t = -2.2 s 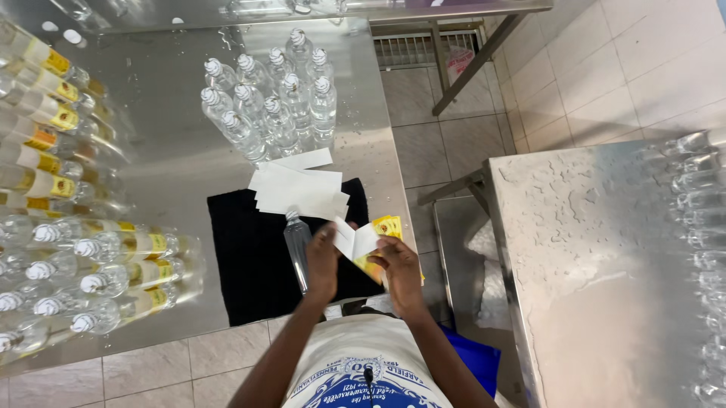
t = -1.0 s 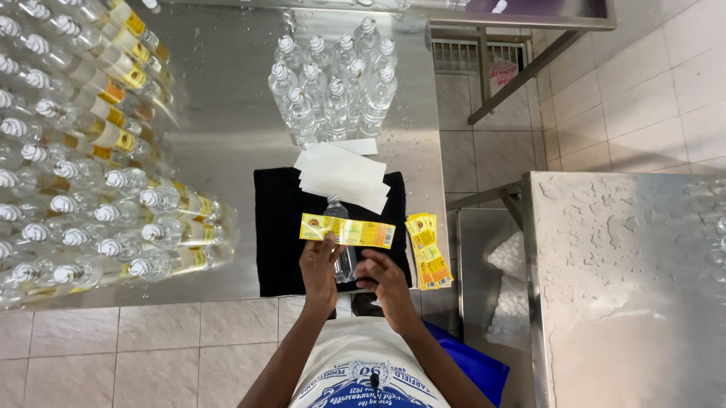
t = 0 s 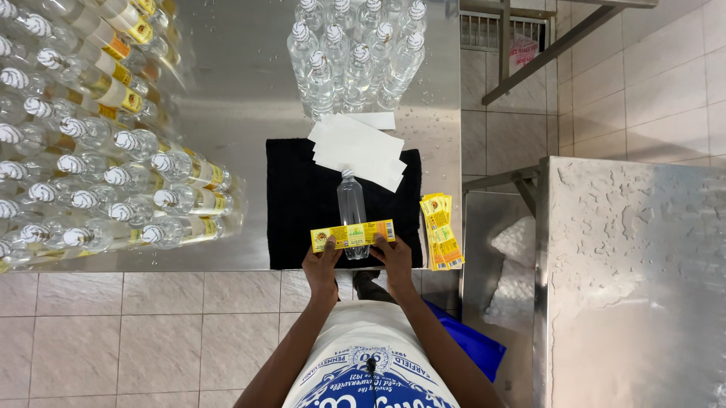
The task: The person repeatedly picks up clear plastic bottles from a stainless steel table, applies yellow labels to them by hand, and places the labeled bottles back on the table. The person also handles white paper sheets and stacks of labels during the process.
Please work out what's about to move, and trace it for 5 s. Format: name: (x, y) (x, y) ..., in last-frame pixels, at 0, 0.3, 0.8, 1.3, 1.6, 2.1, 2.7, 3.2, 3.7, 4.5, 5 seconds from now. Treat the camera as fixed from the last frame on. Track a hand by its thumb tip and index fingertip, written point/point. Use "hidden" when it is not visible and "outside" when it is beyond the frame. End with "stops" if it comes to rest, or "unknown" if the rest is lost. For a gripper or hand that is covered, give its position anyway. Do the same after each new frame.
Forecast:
clear plastic bottle: (353, 214) (353, 214) (353, 214) (352, 213) (343, 205) (316, 220) (261, 246) (207, 251) (208, 210) (152, 207) (152, 207)
clear plastic bottle: (402, 66) (402, 66) (402, 66) (402, 66) (402, 66) (402, 66) (402, 66) (410, 65) (417, 179) (357, 211) (357, 212)
yellow bottle label: (353, 236) (353, 236) (353, 235) (357, 235) (359, 230) (346, 230) (291, 246) (224, 246) (206, 233) (172, 208) (172, 208)
left hand: (333, 240)/(322, 234) (332, 241)/(321, 234) (334, 239)/(328, 236) (345, 237)/(340, 240) (364, 245)/(330, 222) (354, 236)/(337, 212) (294, 247)/(284, 227) (234, 236)/(183, 254) (244, 197)/(184, 211) (329, 244)/(305, 221) (359, 235)/(357, 217)
right hand: (374, 234)/(375, 235) (373, 233)/(374, 235) (373, 233)/(374, 235) (352, 243)/(374, 231) (349, 245)/(372, 225) (344, 259)/(389, 221) (337, 205)/(344, 177) (391, 81)/(431, 63) (400, 185)/(412, 171) (361, 218)/(373, 208) (442, 238)/(451, 233)

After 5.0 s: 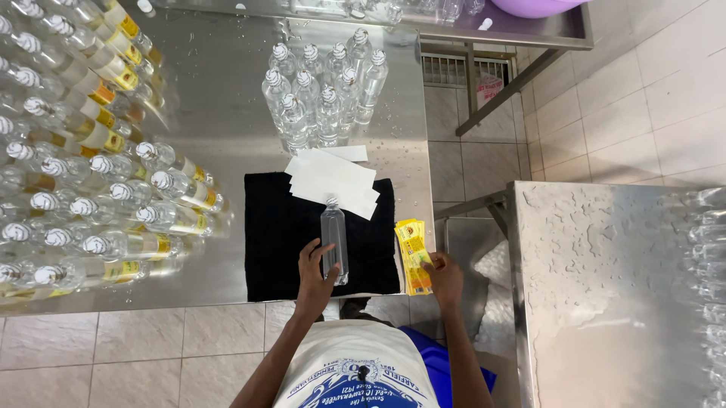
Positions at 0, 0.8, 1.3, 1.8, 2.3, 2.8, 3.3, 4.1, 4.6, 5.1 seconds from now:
yellow bottle label: (413, 255) (414, 256) (366, 252) (362, 262) (345, 258) (364, 253) (356, 251) (377, 255) (408, 230) (443, 222)
white label backing paper: hidden hidden hidden hidden hidden (345, 248) (354, 242) (365, 247) (363, 217) (337, 191)
left hand: (337, 264)/(335, 246) (380, 264)/(383, 257) (346, 238)/(349, 241) (340, 250)/(344, 244) (340, 254)/(348, 248) (330, 251)/(336, 246) (348, 234)/(357, 225) (383, 251)/(381, 228) (359, 200)/(366, 195) (353, 195)/(324, 178)
right hand: (419, 264)/(428, 259) (419, 264)/(427, 266) (364, 274)/(376, 259) (346, 260)/(351, 240) (347, 256)/(344, 248) (376, 248)/(369, 252) (388, 248)/(386, 236) (375, 247)/(372, 241) (425, 237)/(425, 230) (456, 231)/(453, 231)

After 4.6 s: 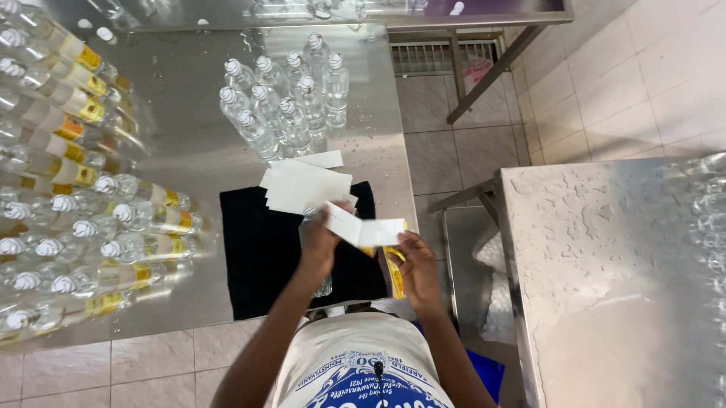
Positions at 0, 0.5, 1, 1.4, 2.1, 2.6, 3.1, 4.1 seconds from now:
clear plastic bottle: (316, 253) (316, 253) (316, 253) (316, 253) (316, 253) (316, 253) (316, 253) (236, 275)
yellow bottle label: (385, 235) (418, 224) (329, 237) (312, 254) (315, 272) (317, 272) (316, 271) (277, 286)
white label backing paper: (343, 223) (315, 198) stops
left hand: (332, 209)/(341, 202) (324, 204)/(295, 190) (325, 239)/(324, 233) (297, 258)/(301, 255) (304, 275)/(306, 277) (306, 276)/(307, 278) (308, 273)/(310, 278) (274, 294)/(279, 270)
right hand: (401, 240)/(400, 233) (432, 232)/(429, 232) (335, 250)/(337, 227) (334, 261)/(329, 262) (328, 268)/(334, 269) (330, 270)/(337, 272) (326, 269)/(332, 271) (275, 316)/(306, 252)

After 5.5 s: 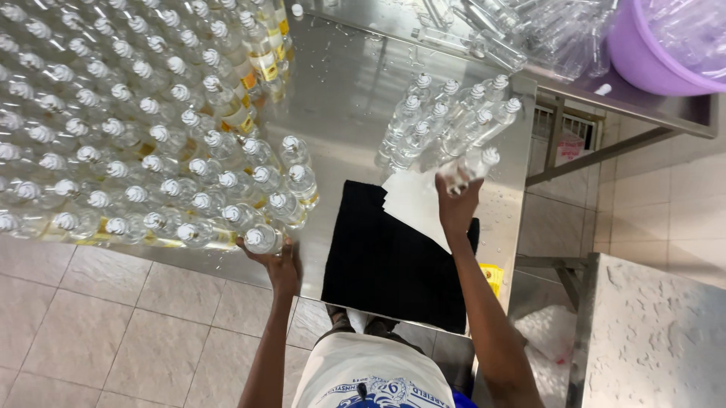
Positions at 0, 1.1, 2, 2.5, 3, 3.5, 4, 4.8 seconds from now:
clear plastic bottle: (263, 239) (276, 226) stops
clear plastic bottle: (467, 171) (415, 269) stops
yellow bottle label: hidden (481, 299) (438, 292) (426, 300) (407, 307) (419, 310) (423, 312) (452, 295)
white label backing paper: hidden hidden hidden hidden hidden hidden (380, 268) (438, 293)
left hand: (290, 237)/(236, 238) (396, 292)/(374, 263) (428, 279)/(429, 278) (398, 286)/(400, 277) (395, 288)/(403, 283) (411, 291)/(414, 282) (369, 255)/(367, 239) (460, 308)/(458, 275)
right hand: (435, 175)/(472, 168) (482, 304)/(494, 305) (434, 310)/(449, 298) (403, 294)/(413, 272) (405, 294)/(405, 278) (426, 293)/(425, 289) (436, 333)/(431, 328) (465, 287)/(462, 283)

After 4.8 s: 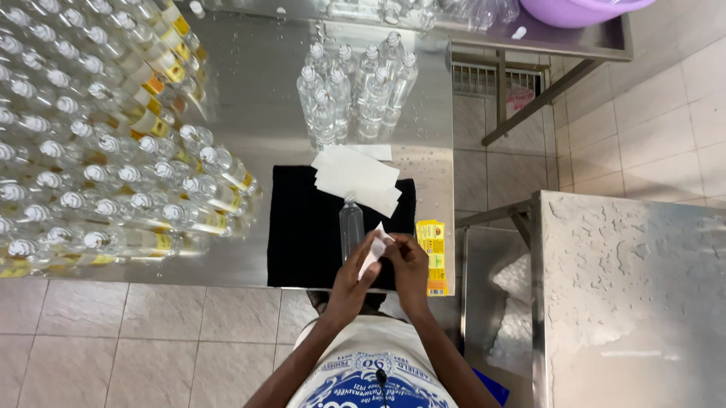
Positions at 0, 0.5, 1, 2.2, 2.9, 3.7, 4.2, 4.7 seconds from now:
clear plastic bottle: (352, 235) (352, 235) (352, 235) (352, 235) (352, 235) (345, 233) (310, 230) (267, 243)
yellow bottle label: (374, 250) (387, 261) (467, 229) (351, 256) (353, 259) (353, 252) (341, 251) (296, 255)
white label backing paper: (371, 254) (377, 244) (350, 181) (355, 183) stops
left hand: (378, 260)/(375, 230) (369, 229)/(377, 226) (315, 163)/(299, 169) (338, 259)/(337, 267) (340, 260)/(340, 270) (316, 267)/(284, 262) (334, 252)/(319, 234) (308, 258)/(293, 229)
right hand: (387, 242)/(385, 238) (392, 242)/(387, 237) (481, 234)/(479, 235) (371, 258)/(374, 261) (372, 258)/(373, 265) (351, 265)/(368, 256) (327, 278)/(350, 248) (293, 286)/(302, 238)

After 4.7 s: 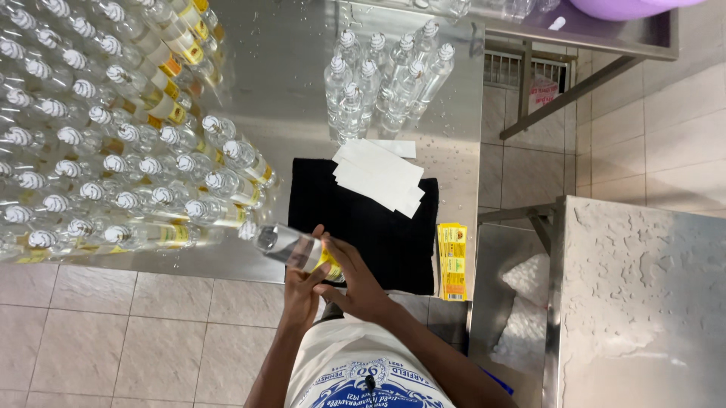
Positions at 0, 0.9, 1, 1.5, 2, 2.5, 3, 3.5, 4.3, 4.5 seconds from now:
clear plastic bottle: (293, 248) (205, 241) (199, 237) (199, 230) stops
clear plastic bottle: (402, 96) (378, 150) (376, 210) (373, 238) stops
yellow bottle label: (321, 260) (225, 239) (220, 236) (218, 230) stops
yellow bottle label: hidden hidden hidden hidden (448, 259) (419, 255) (413, 262) (388, 267) (386, 266) (395, 266)
left hand: (332, 263)/(316, 230) (247, 235)/(210, 238) (237, 229)/(198, 233) (244, 252)/(204, 257) (303, 236)/(266, 226) (409, 246)/(399, 233) (383, 252)/(384, 244) (377, 254)/(382, 248) (375, 247)/(379, 229) (370, 246)/(364, 228)
right hand: (316, 290)/(325, 241) (354, 172)/(391, 156) (362, 216)/(392, 199) (384, 237)/(401, 232) (452, 263)/(461, 264) (426, 272)/(430, 274) (388, 259)/(397, 237) (386, 262)/(386, 247) (413, 255)/(413, 241) (417, 247)/(413, 243)

